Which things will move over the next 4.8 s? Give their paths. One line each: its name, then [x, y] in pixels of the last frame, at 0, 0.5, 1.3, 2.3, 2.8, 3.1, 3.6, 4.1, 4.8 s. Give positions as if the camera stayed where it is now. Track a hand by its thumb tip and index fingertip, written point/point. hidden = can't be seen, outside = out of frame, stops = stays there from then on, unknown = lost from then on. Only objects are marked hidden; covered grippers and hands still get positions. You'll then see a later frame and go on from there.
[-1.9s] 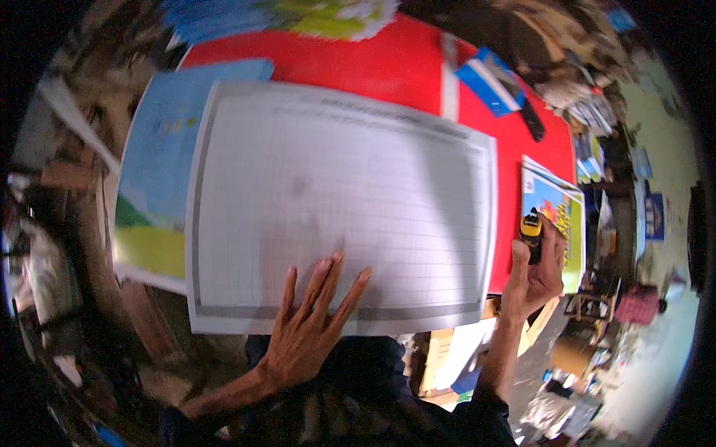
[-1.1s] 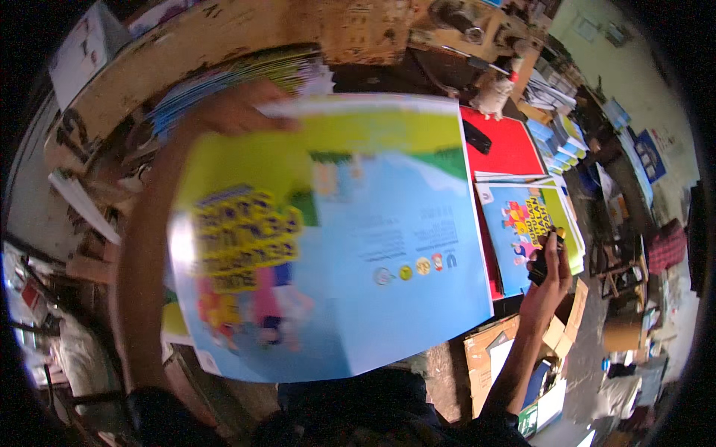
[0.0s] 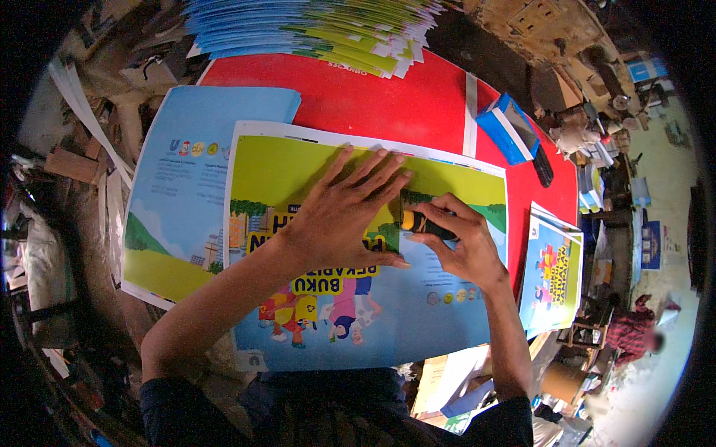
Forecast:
black and yellow hand tool: [427, 225] [421, 235] [405, 229] [530, 180] [550, 122] [496, 242] [422, 272] [430, 267] [432, 267]
blue and green booklet: [371, 248] [371, 248] [371, 248] [371, 248] [375, 245] [385, 210] [386, 221] stops
left hand: [402, 265]/[404, 173] [400, 263]/[402, 169] [392, 271]/[396, 172] [388, 273]/[394, 172] [377, 265]/[394, 168] [391, 255]/[412, 185] [400, 301]/[403, 230] [398, 297]/[400, 226] [398, 295]/[398, 219]
right hand: [417, 241]/[415, 210] [428, 242]/[407, 227] [392, 234]/[400, 217] [502, 170]/[506, 172] [524, 119]/[531, 125] [484, 243]/[487, 222] [419, 289]/[414, 259] [421, 283]/[417, 251] [422, 281]/[417, 253]

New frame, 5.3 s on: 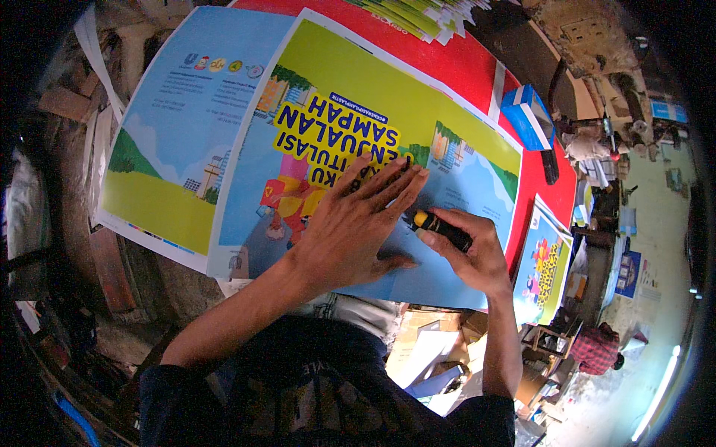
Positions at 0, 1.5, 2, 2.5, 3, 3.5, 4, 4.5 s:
black and yellow hand tool: [441, 229] [565, 124] [585, 359] [505, 314] [419, 267] [238, 195] [291, 305] [400, 328]
blue and green booklet: [401, 177] [371, 175] [567, 263] [544, 278] stops
blue and green booklet: [177, 127] [177, 127] [177, 127] [177, 127] [177, 127] [202, 89] [188, 79] [384, 191]
left hand: [403, 263]/[422, 173] [298, 272]/[341, 246] [499, 378]/[546, 391] [339, 416]/[391, 383] [199, 302]/[195, 248] [148, 111]/[132, 91] [139, 108]/[123, 88] [284, 255]/[280, 229]
right hand: [422, 238]/[427, 212] [541, 109]/[556, 107] [628, 327]/[601, 301] [529, 304]/[533, 305] [390, 254]/[386, 236] [199, 210]/[213, 175] [266, 308]/[269, 276] [354, 321]/[392, 292]

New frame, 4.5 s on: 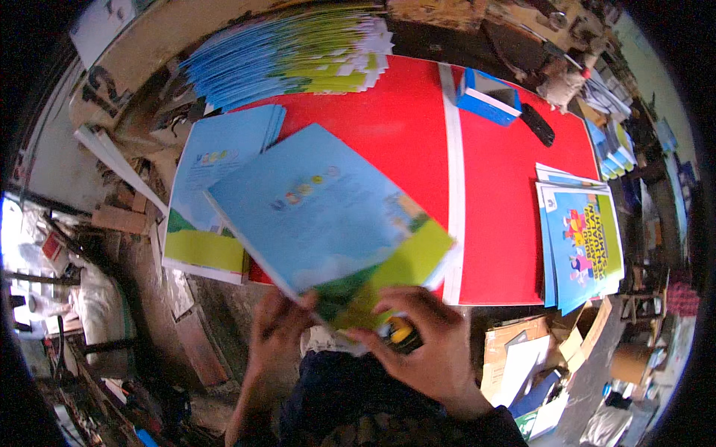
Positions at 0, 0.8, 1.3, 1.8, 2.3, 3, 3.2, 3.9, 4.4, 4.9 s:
black and yellow hand tool: [401, 334] [428, 347] [444, 351] [551, 328] [568, 310] [256, 357] [267, 351] [313, 323] [527, 329] [466, 253]
blue and green booklet: [330, 229] [368, 245] [380, 248] [429, 251] [428, 275] [366, 223] [356, 226] [378, 226] [352, 229] [373, 248]
left hand: [308, 297]/[306, 280] [377, 330]/[389, 295] [396, 342]/[395, 280] [365, 314]/[368, 309] [293, 318]/[284, 307] [217, 256]/[208, 245] [213, 265]/[208, 255] [218, 277]/[203, 269] [231, 252]/[203, 213] [388, 244]/[376, 172]
right hand: [357, 333]/[383, 305] [371, 355]/[418, 330] [380, 362]/[433, 337] [502, 321]/[528, 299] [545, 306]/[556, 307] [269, 361]/[254, 328] [277, 360]/[255, 331] [290, 344]/[291, 318] [499, 321]/[521, 320] [450, 272]/[451, 235]

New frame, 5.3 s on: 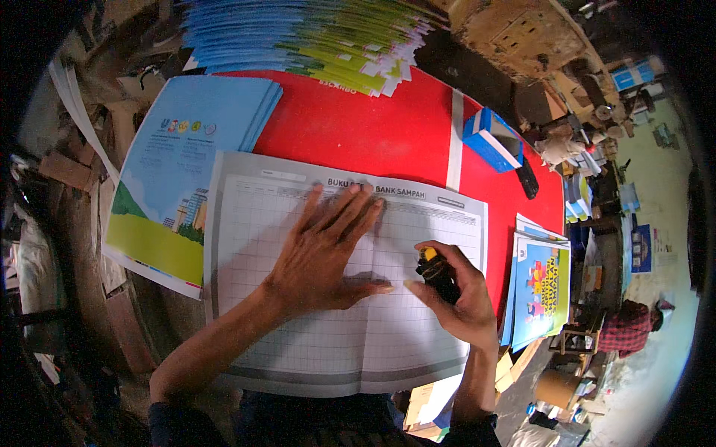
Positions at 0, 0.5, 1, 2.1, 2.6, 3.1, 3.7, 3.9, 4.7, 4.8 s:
black and yellow hand tool: [437, 274] [405, 255] [409, 251] [443, 228] [411, 257] [405, 258] [400, 262] [418, 276] [406, 312] [404, 310]
left hand: [387, 294]/[385, 212] [389, 297]/[359, 195] [392, 298]/[364, 198] [393, 298]/[357, 195] [391, 295]/[360, 195] [389, 299]/[357, 194] [386, 307]/[371, 200] [384, 304]/[375, 200] [384, 334]/[356, 250] [385, 335]/[357, 250]
right hand: [408, 288]/[420, 249] [401, 269]/[392, 238] [398, 269]/[392, 237] [428, 227]/[432, 210] [403, 273]/[395, 243] [393, 271]/[392, 244] [395, 281]/[384, 257] [410, 294]/[393, 282] [395, 323]/[394, 297] [395, 323]/[392, 297]

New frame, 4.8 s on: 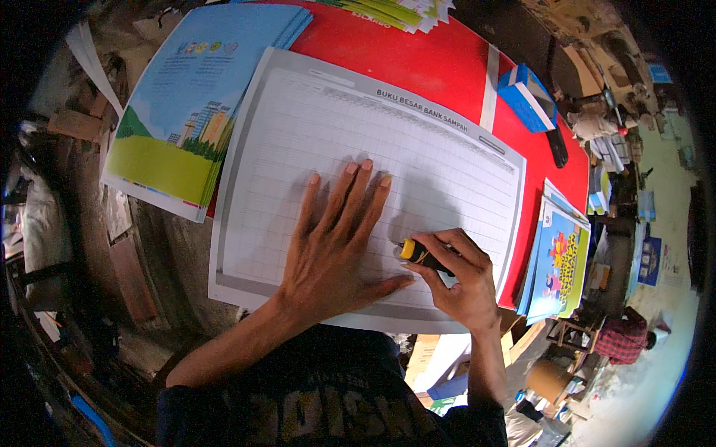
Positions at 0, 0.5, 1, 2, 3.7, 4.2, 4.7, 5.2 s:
black and yellow hand tool: [425, 255] [425, 249] [423, 248] [429, 256] [571, 281] [565, 293] [543, 284] [438, 195]
blue and green booklet: [378, 201] [378, 201] [378, 201] [378, 201] [396, 204] [502, 63] [393, 208] [383, 201]
right hand: [413, 269]/[414, 237] [412, 259]/[417, 228] [406, 262]/[415, 228] [419, 271]/[417, 237] [582, 278]/[585, 265] [583, 296]/[581, 277] [531, 276]/[542, 260] [428, 211]/[432, 175]

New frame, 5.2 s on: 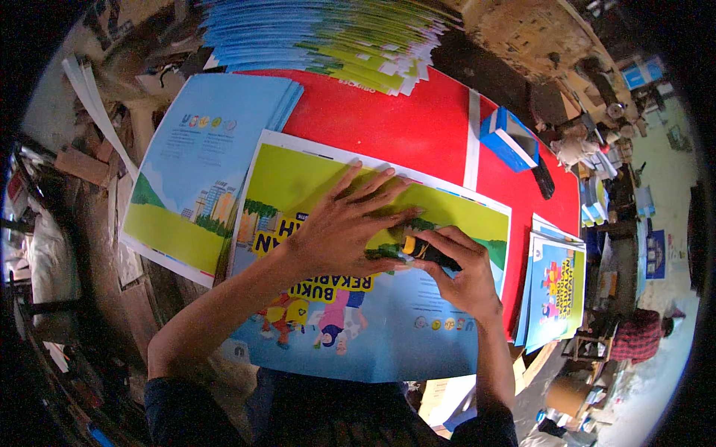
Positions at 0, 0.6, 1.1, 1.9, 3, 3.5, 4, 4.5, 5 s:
black and yellow hand tool: [428, 251] [429, 250] [465, 236] hidden [479, 236] [469, 263] [458, 293] [424, 317] [424, 317]
left hand: [400, 267]/[416, 207] [406, 268]/[414, 210] [405, 270]/[417, 205] [392, 276]/[399, 166] [384, 379]/[385, 293] [375, 287]/[376, 254] [388, 343]/[404, 273] [396, 337]/[412, 261] [402, 337]/[415, 261]
right hand: [420, 266]/[421, 234] [419, 262]/[416, 233] [443, 241]/[454, 215] [441, 208]/[441, 201] [463, 225]/[463, 220] [470, 242]/[461, 245] [434, 306]/[444, 272] [418, 330]/[416, 301] [414, 326]/[416, 300]

